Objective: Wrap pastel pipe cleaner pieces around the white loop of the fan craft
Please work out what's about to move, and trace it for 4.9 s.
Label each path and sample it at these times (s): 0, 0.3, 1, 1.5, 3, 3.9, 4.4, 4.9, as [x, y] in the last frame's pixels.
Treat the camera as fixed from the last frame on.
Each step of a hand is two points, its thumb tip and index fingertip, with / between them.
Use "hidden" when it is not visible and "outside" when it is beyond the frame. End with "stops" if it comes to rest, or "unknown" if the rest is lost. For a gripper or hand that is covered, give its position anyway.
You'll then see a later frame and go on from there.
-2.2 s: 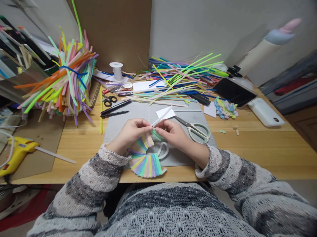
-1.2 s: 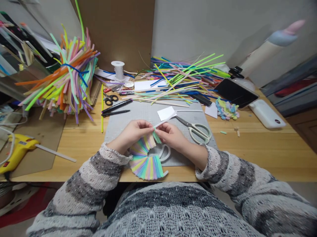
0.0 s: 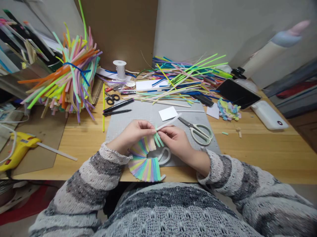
right hand: [158, 133]/[155, 133] [158, 135]/[153, 135] [156, 131]/[157, 132] [156, 134]/[156, 134] [155, 132]/[157, 130] [156, 130]/[156, 131] [158, 127]/[159, 128] [158, 127]/[157, 127]

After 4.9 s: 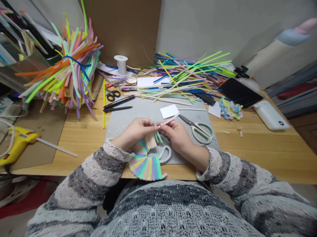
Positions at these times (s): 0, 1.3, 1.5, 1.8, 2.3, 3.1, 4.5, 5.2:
pastel pipe cleaner fan craft: [144, 159] [146, 159] [146, 159] [147, 158] [146, 157] [147, 151] [144, 152] [144, 151]
white-handled scissors: [198, 129] [198, 129] [198, 129] [198, 129] [189, 121] [206, 126] [169, 149] [166, 147]
left hand: [160, 128]/[153, 131] [155, 129]/[153, 130] [155, 129]/[153, 130] [160, 128]/[153, 130] [158, 127]/[153, 130] [156, 124]/[153, 125] [155, 123]/[153, 122] [153, 122]/[153, 121]
right hand: [160, 124]/[158, 124] [158, 126]/[157, 125] [158, 125]/[157, 125] [161, 124]/[162, 124] [180, 127]/[185, 131] [203, 132]/[201, 131] [172, 139]/[163, 157] [170, 135]/[162, 153]

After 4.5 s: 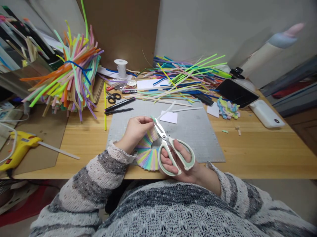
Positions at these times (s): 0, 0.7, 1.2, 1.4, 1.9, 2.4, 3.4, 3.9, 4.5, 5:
white-handled scissors: [171, 148] [169, 146] [173, 146] [194, 128] [197, 127] [200, 128] stops
left hand: [156, 124]/[154, 123] [155, 123]/[154, 122] [155, 123]/[153, 122] [155, 123]/[152, 122] [158, 124]/[154, 121] [160, 128]/[157, 126] [161, 126]/[157, 126] [161, 127]/[159, 128] [160, 126]/[157, 126] [160, 128]/[157, 129]
right hand: [174, 139]/[166, 156] [172, 135]/[165, 153] [176, 139]/[170, 154] [186, 131]/[187, 135] [193, 128]/[195, 127] [158, 127]/[158, 127] [160, 125]/[161, 125] [159, 124]/[162, 127] stops

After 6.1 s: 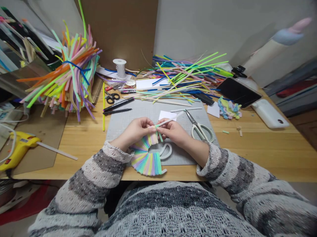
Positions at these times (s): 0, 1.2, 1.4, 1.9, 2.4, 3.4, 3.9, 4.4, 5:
light blue pipe cleaner: hidden hidden hidden hidden hidden [170, 82] [186, 150] [176, 156] [179, 157]
left hand: [158, 130]/[154, 129] [153, 127]/[156, 124] [154, 122]/[153, 124] [157, 124]/[154, 125] [154, 124]/[152, 124] [151, 123]/[152, 121] [152, 122]/[151, 119] [150, 120]/[148, 120] [152, 123]/[152, 122]
right hand: [155, 129]/[157, 127] [157, 127]/[158, 127] [157, 128]/[157, 127] [166, 136]/[162, 131] [177, 95]/[175, 95] [183, 88]/[184, 91] [166, 142]/[168, 144] [157, 130]/[156, 125] [160, 132]/[159, 134]

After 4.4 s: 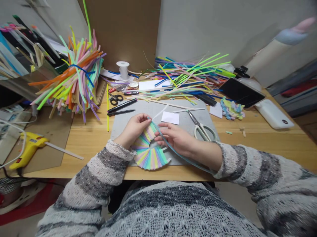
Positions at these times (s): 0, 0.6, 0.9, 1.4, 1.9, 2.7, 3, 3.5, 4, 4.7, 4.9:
pastel pipe cleaner fan craft: [149, 151] [147, 152] [148, 151] [148, 150] [147, 151] [148, 153] [148, 156] [152, 150] [151, 148] [151, 156] [151, 157]
light blue pipe cleaner: [179, 155] [182, 157] [181, 152] [184, 155] [184, 155] [184, 159] [185, 159] [179, 86] [159, 102] stops
left hand: [154, 121]/[151, 120] [155, 123]/[155, 123] [154, 123]/[153, 120] [155, 123]/[153, 123] [156, 123]/[154, 124] [156, 124]/[153, 125] [156, 125]/[154, 125] [154, 119]/[150, 120] [158, 121]/[154, 123] [161, 127]/[158, 128] [161, 128]/[158, 129]
right hand: [160, 130]/[159, 125] [163, 132]/[162, 134] [154, 123]/[157, 124] [156, 127]/[158, 129] [157, 127]/[158, 128] [154, 127]/[156, 127] [156, 127]/[155, 127] [154, 111]/[153, 114] [157, 123]/[155, 124] [161, 129]/[156, 131] [162, 130]/[157, 132]

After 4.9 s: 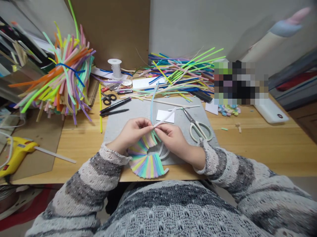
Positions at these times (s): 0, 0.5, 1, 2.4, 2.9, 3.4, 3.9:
light blue pipe cleaner: [153, 102] [152, 102] [144, 94] [123, 103] [108, 104] [105, 114] [157, 183]
left hand: [155, 127]/[152, 129] [155, 128]/[150, 126] [155, 129]/[147, 125] [152, 124]/[146, 128] [153, 129]/[151, 129] stops
right hand: [155, 130]/[151, 132] [155, 130]/[150, 131] [154, 132]/[149, 131] [152, 129]/[155, 130] stops

